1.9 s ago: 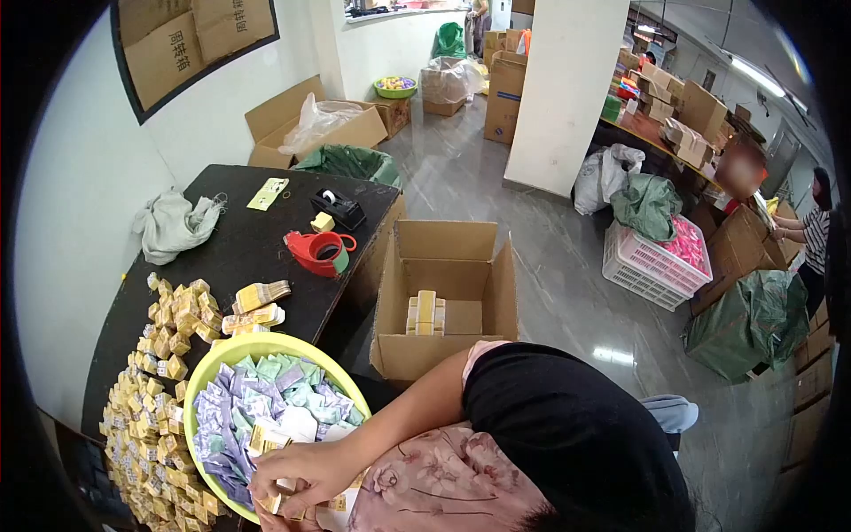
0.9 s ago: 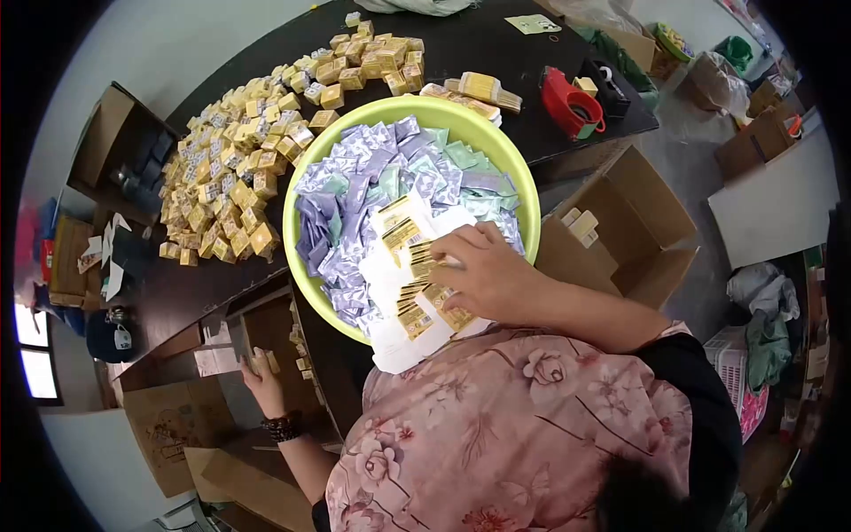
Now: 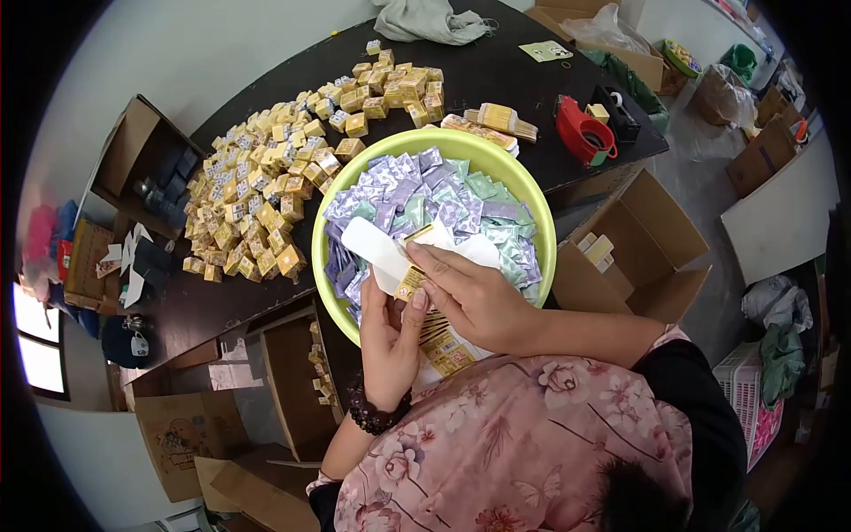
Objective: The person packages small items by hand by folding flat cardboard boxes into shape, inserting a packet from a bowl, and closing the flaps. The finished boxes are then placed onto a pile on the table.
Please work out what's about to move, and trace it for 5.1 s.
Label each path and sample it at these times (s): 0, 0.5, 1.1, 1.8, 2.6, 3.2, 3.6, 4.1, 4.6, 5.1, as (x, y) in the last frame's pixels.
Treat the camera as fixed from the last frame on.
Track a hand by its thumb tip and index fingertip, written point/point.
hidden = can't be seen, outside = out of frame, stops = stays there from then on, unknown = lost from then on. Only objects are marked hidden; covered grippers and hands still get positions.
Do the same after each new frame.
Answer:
small yellow carton: (403, 270) (416, 297) (428, 309) (431, 323) (421, 315) (398, 275) (389, 281) (411, 303) (421, 331) (420, 314)
purple packet: hidden hidden hidden hidden (468, 231) (429, 275) (412, 286) (413, 311) hidden hidden
left hand: (421, 299)/(386, 254) (424, 329)/(407, 289) (427, 323)/(394, 281) (418, 316)/(411, 287) (399, 307)/(393, 292) (363, 291)/(360, 283) (354, 297)/(357, 276) (375, 310)/(393, 290) (402, 337)/(424, 298) (409, 325)/(417, 281)
right hand: (429, 287)/(411, 246) (439, 321)/(423, 298) (434, 302)/(430, 286) (436, 300)/(429, 292) (486, 245)/(477, 233) (441, 295)/(430, 280) (438, 299)/(425, 294) (441, 318)/(433, 322) (439, 365)/(424, 340) (434, 326)/(441, 312)

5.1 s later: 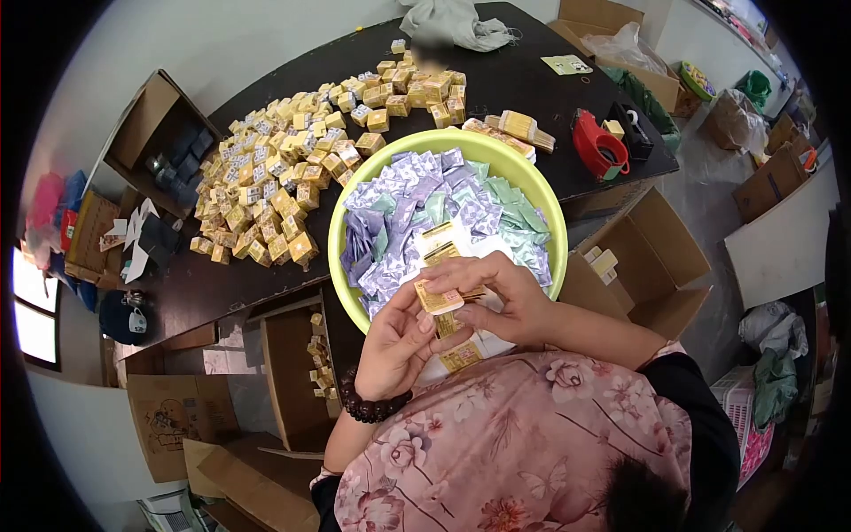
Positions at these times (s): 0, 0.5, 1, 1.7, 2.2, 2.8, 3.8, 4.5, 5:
small yellow carton: (440, 305) (432, 304) (292, 331) hidden hidden hidden hidden hidden hidden
small yellow carton: hidden hidden (454, 295) (430, 252) (444, 291) (459, 297) (466, 326) (430, 279) (431, 269)
green packet: hidden hidden hidden hidden hidden hidden (519, 204) (504, 225) hidden
left hand: (429, 314)/(438, 273) (430, 310)/(427, 271) (299, 337)/(271, 322) (445, 289)/(412, 242) (448, 321)/(437, 285) (453, 289)/(434, 252) (462, 274)/(446, 238) (454, 267)/(440, 233) (456, 257)/(444, 222)
right hand: (453, 317)/(461, 304) (452, 313)/(437, 302) (471, 344)/(460, 321) (462, 271)/(450, 231) (465, 314)/(452, 293) (460, 305)/(466, 290) (511, 242)/(511, 232) (520, 240)/(515, 224) (457, 295)/(450, 287)

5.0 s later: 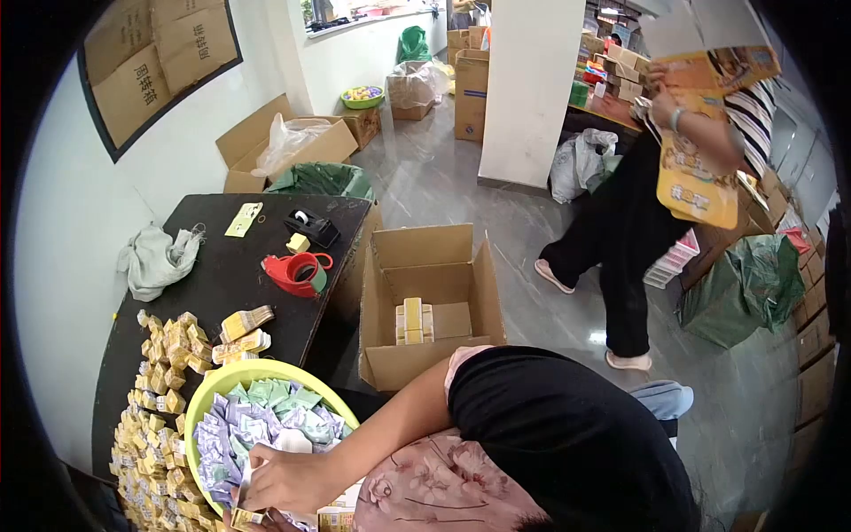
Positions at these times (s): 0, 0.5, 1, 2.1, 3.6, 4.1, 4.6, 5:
small yellow carton: (249, 505) (265, 507) (293, 524) (292, 524) hidden hidden hidden hidden
small yellow carton: hidden hidden hidden hidden (245, 498) (267, 511) (279, 517) (273, 512)
left hand: (252, 487)/(232, 470) (242, 495)/(225, 479) (235, 509)/(221, 493) outside/(221, 519) (275, 507)/(251, 490) (294, 520)/(256, 507) (294, 525)/(260, 513) (287, 519)/(247, 508)
right hand: (274, 506)/(265, 507) outside (299, 530)/(288, 522) (311, 531)/(276, 522) (271, 496)/(243, 483) (288, 510)/(256, 504) (283, 512)/(270, 508) (270, 510)/(258, 502)

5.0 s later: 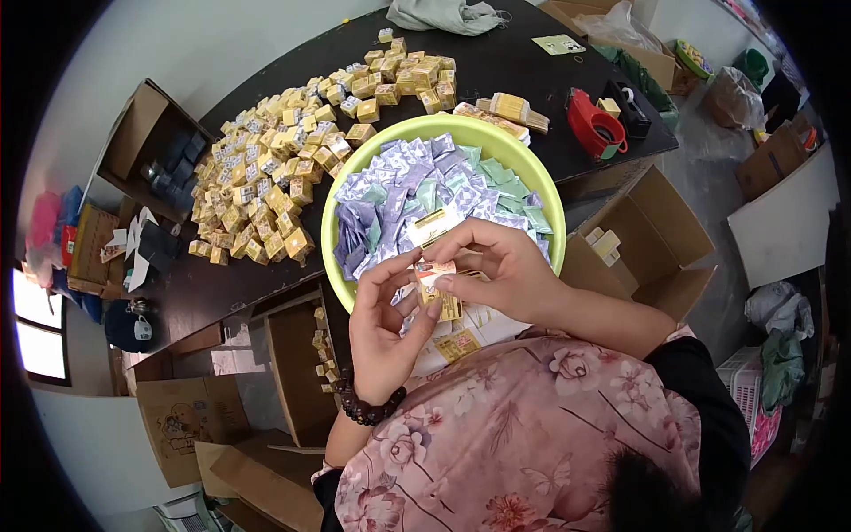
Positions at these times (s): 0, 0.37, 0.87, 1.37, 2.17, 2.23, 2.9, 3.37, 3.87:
small yellow carton: (439, 289) (436, 302) (440, 311) (448, 321) (419, 271) (413, 273) (421, 296) (432, 293) (423, 296)
green packet: hidden hidden hidden hidden (436, 243) (426, 245) (421, 307) hidden hidden
left hand: (437, 307)/(409, 258) (431, 308)/(415, 260) (426, 302)/(412, 268) (431, 304)/(425, 292) (411, 277)/(401, 257) (406, 279)/(395, 260) (398, 291)/(419, 263) (415, 301)/(428, 257) (415, 302)/(411, 256)
right hand: (444, 285)/(440, 266) (454, 285)/(443, 274) (446, 302)/(431, 284) (455, 299)/(442, 287) (470, 251)/(468, 242) (458, 254)/(455, 247) (448, 323)/(432, 315) (442, 313)/(436, 288) (441, 303)/(421, 287)

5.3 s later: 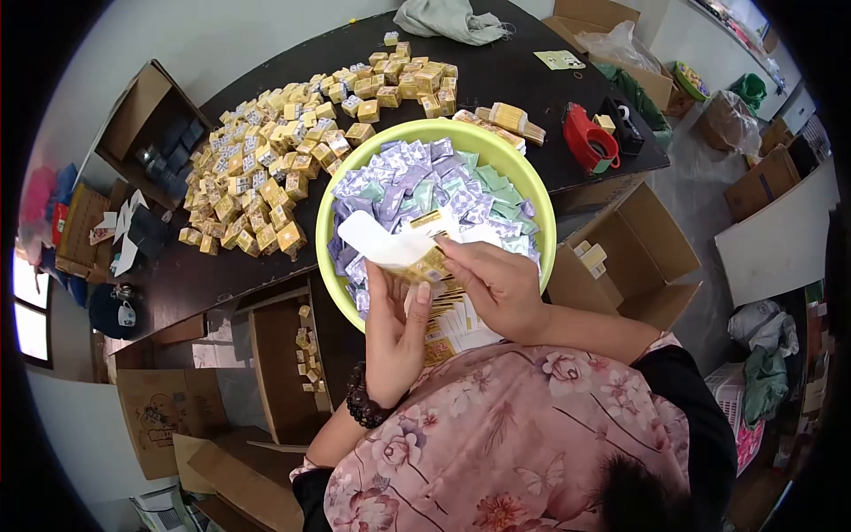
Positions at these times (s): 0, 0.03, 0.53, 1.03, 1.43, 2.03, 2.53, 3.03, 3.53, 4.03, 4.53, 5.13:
small yellow carton: (406, 255) (409, 259) (422, 285) (433, 298) (427, 305) (436, 314) (424, 302) (379, 264) (375, 266) (407, 300) (412, 298) (414, 292)
green packet: hidden hidden hidden hidden hidden hidden (498, 201) (417, 258) (406, 256) (408, 282) hidden hidden
left hand: (424, 288)/(384, 240) (427, 290)/(388, 241) (426, 310)/(409, 266) (435, 308)/(402, 270) (425, 307)/(403, 273) (428, 309)/(418, 271) (402, 296)/(398, 278) (364, 273)/(359, 236) (369, 283)/(359, 247) (379, 282)/(413, 261) (396, 298)/(417, 267) (405, 299)/(421, 264)
right hand: (452, 269)/(439, 241) (449, 273)/(436, 244) (446, 299)/(429, 277) (440, 292)/(436, 275) (443, 295)/(429, 281) (452, 287)/(433, 280) (502, 180)/(498, 175) (441, 268)/(438, 260) (445, 283)/(427, 271) (431, 335)/(423, 305) (432, 330)/(425, 305) (433, 321)/(424, 301)

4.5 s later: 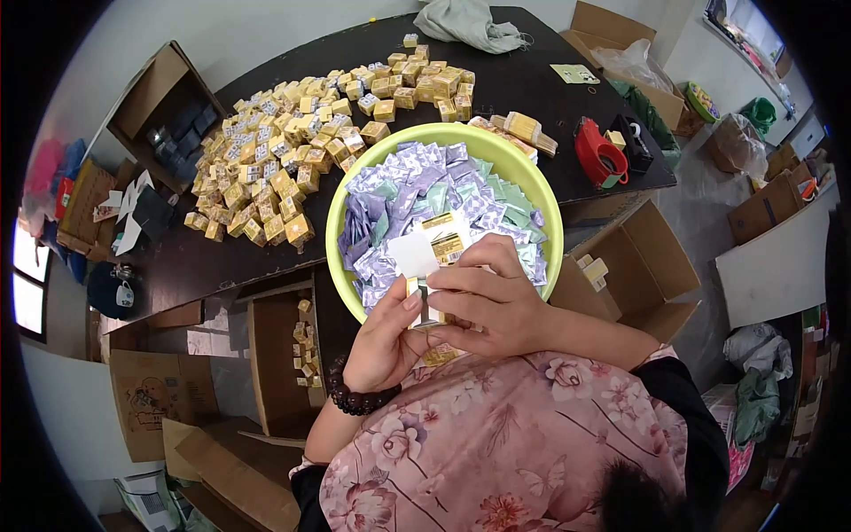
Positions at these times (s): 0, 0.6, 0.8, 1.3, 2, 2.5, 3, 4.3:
small yellow carton: (424, 295) (427, 290) (430, 298) (430, 296) (426, 300) (354, 293) hidden hidden
small yellow carton: (441, 230) (441, 230) (441, 230) (441, 230) (441, 230) (441, 230) (444, 219) (442, 285)
left hand: (408, 295)/(430, 266) (417, 297)/(434, 263) (407, 292)/(430, 259) (412, 291)/(428, 257) (424, 302)/(428, 258) (344, 295)/(342, 263) (361, 308)/(357, 293) (439, 296)/(422, 259)
right hand: (441, 329)/(438, 302) (443, 319)/(437, 299) (445, 315)/(449, 298) (438, 302)/(444, 288) (440, 294)/(436, 283) (452, 292)/(436, 259) (458, 205)/(459, 199) (455, 280)/(450, 265)

